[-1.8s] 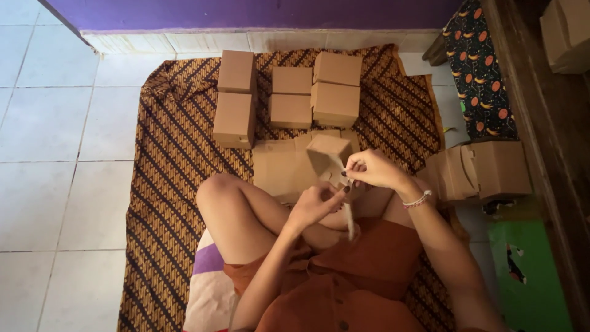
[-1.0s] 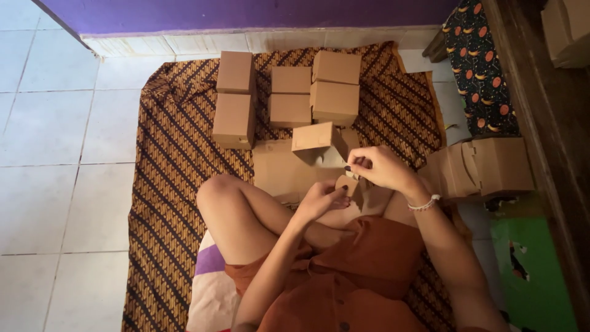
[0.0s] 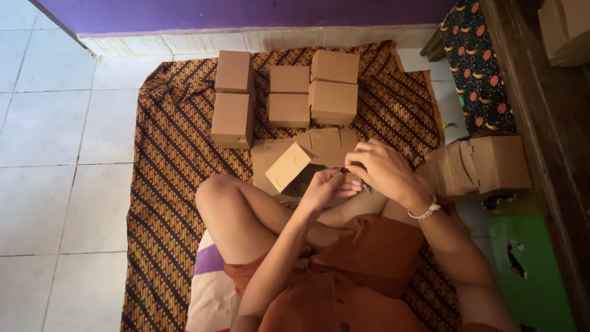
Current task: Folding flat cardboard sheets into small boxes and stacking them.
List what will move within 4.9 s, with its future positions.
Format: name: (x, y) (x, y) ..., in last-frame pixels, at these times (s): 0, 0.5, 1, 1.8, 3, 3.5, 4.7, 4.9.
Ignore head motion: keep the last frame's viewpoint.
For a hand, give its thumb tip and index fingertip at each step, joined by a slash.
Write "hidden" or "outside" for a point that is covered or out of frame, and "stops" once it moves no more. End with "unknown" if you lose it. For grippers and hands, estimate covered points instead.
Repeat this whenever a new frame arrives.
small brown cardboard box: (309, 175) (309, 180) (308, 177) (312, 176) (326, 161) (322, 170) (321, 182) (321, 182)
left hand: (343, 169)/(347, 178) (341, 172)/(352, 179) (340, 171)/(348, 178) (337, 164)/(338, 172) (281, 153)/(283, 151) (265, 153)/(286, 150) (332, 181)/(323, 177) (336, 180)/(321, 180)
right hand: (351, 170)/(353, 166) (351, 169)/(357, 170) (353, 168)/(356, 168) (346, 171)/(354, 170) (347, 180)/(361, 129) (352, 153)/(369, 171) (354, 165)/(352, 166) (354, 163)/(353, 166)

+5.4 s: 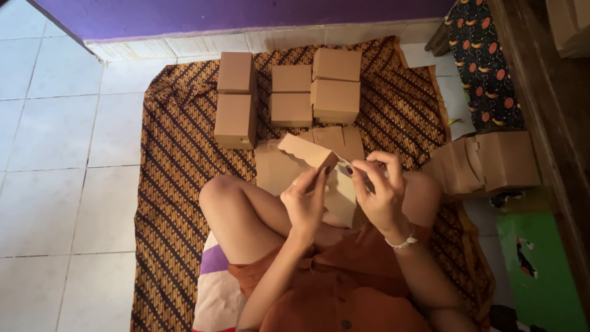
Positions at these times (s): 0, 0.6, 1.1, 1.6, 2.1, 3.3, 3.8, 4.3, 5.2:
small brown cardboard box: (327, 177) (324, 174) (323, 176) (322, 173) (321, 174) (336, 181) (346, 150) (347, 139) (310, 161)
left hand: (323, 172)/(322, 168) (333, 178)/(329, 165) (332, 178)/(330, 167) (330, 179)/(327, 167) (331, 178)/(326, 166) (322, 172)/(323, 170) (300, 161)/(303, 146) (285, 177)/(305, 165) (290, 167)/(301, 159)
right hand: (352, 165)/(354, 163) (346, 165)/(351, 161) (345, 166)/(348, 163) (342, 171)/(344, 168) (344, 167)/(347, 167) (334, 189)/(337, 167) (376, 154)/(410, 122) (396, 157)/(429, 138) (348, 196)/(344, 181)

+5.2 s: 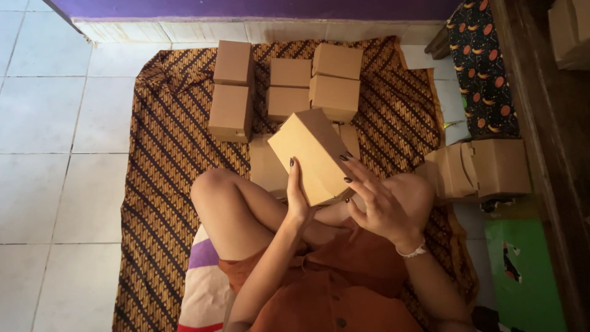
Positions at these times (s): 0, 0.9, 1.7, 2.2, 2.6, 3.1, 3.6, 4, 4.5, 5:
small brown cardboard box: (312, 157) (308, 167) (301, 162) (279, 105) (276, 69) (285, 60) (282, 52) stops
small brown cardboard box: (337, 61) (337, 61) (337, 61) (337, 61) (337, 61) (337, 61) (337, 61) (337, 61) (340, 45) (339, 56)
left hand: (291, 162)/(301, 155) (263, 175)/(276, 157) (283, 161)/(264, 124) (226, 154)/(209, 147) (236, 149)/(230, 144) (236, 151)/(238, 152) stops
right hand: (348, 195)/(346, 179) (324, 201)/(334, 171) (329, 177)/(334, 160) (302, 121)/(304, 117) (293, 82)/(293, 89) (299, 70)/(302, 78) (294, 57)/(310, 60) (307, 85)/(317, 60) (322, 59)/(332, 31) (338, 71)/(350, 34)

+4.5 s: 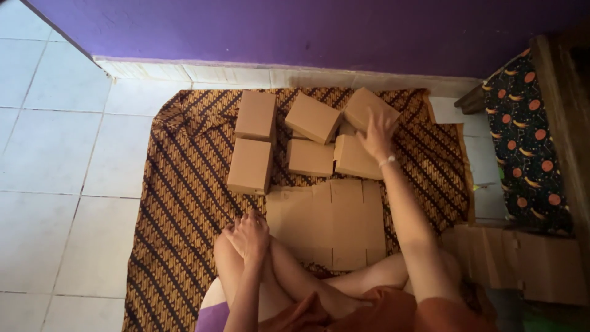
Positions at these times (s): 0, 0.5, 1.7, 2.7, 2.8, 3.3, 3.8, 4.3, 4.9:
brown cardboard box blank: (326, 224) (326, 224) (326, 224) (326, 224) (326, 224) (336, 247) (352, 280) (349, 277) (347, 282)
small brown cardboard box: (371, 110) (367, 115) (372, 125) stops
left hand: (257, 219)/(258, 219) (256, 218)/(256, 219) (259, 216)/(258, 218) (255, 227)/(256, 231) (255, 231)/(255, 234) (254, 237)/(255, 237) (257, 247)/(256, 245) (255, 255)/(256, 251) (359, 255)/(340, 260)
right hand: (354, 131)/(367, 104) (367, 136)/(382, 99) (332, 139)/(310, 109) (357, 229)/(395, 220) (359, 234)/(394, 223) (378, 233)/(391, 225) (377, 258)/(378, 243) (371, 247)/(381, 230) (342, 284)/(344, 270)

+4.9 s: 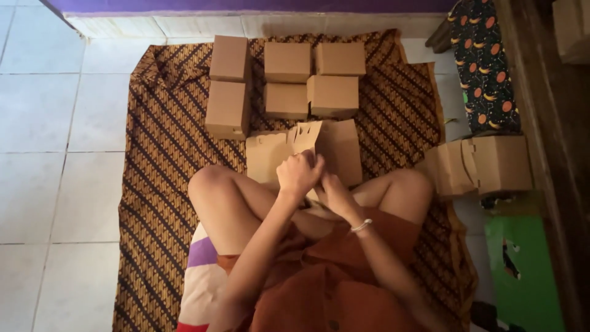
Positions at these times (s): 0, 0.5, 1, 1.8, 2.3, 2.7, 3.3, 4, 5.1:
brown cardboard box blank: (302, 155) (303, 165) (263, 167) (316, 164) (338, 161) (349, 170) (356, 179) (321, 176) (320, 177)
left hand: (324, 158)/(309, 166) (315, 168)/(311, 167) (249, 173)/(250, 142) (270, 152)/(270, 127) (307, 144)/(304, 167) (329, 167)/(329, 163) (348, 180)/(347, 174) (332, 185)/(332, 179) (338, 183)/(333, 173)
right hand: (313, 189)/(315, 178) (313, 153)/(311, 147) (314, 148)/(307, 136) (373, 141)/(380, 135) (382, 180)/(376, 184) (402, 181)/(396, 183) (396, 168)/(399, 168) (376, 167)/(378, 170) (360, 168)/(363, 177)

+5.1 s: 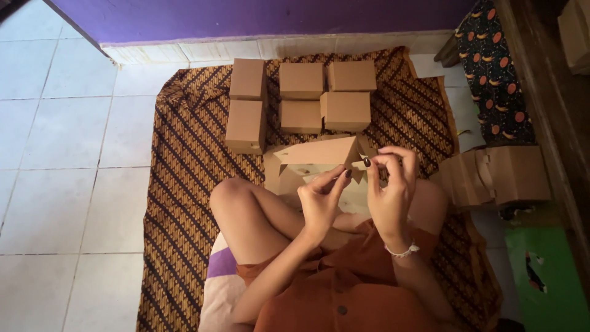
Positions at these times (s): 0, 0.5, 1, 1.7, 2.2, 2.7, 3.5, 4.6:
brown cardboard box blank: (330, 168) (332, 158) (325, 161) (346, 158) (334, 192) (298, 174) (317, 182) (316, 180)
left hand: (347, 175)/(342, 166) (343, 172)/(337, 161) (346, 178)/(339, 165) (364, 199)/(363, 198) (281, 163)/(300, 165) (304, 172)/(309, 179) (343, 192)/(347, 192) (347, 177)/(349, 178)
right hand: (367, 158)/(370, 167) (347, 168)/(352, 174) (347, 172)/(349, 174) (349, 209)/(389, 165) (348, 231)/(366, 216) (366, 200)/(354, 187) (352, 162)/(360, 163) (354, 174)/(364, 177)

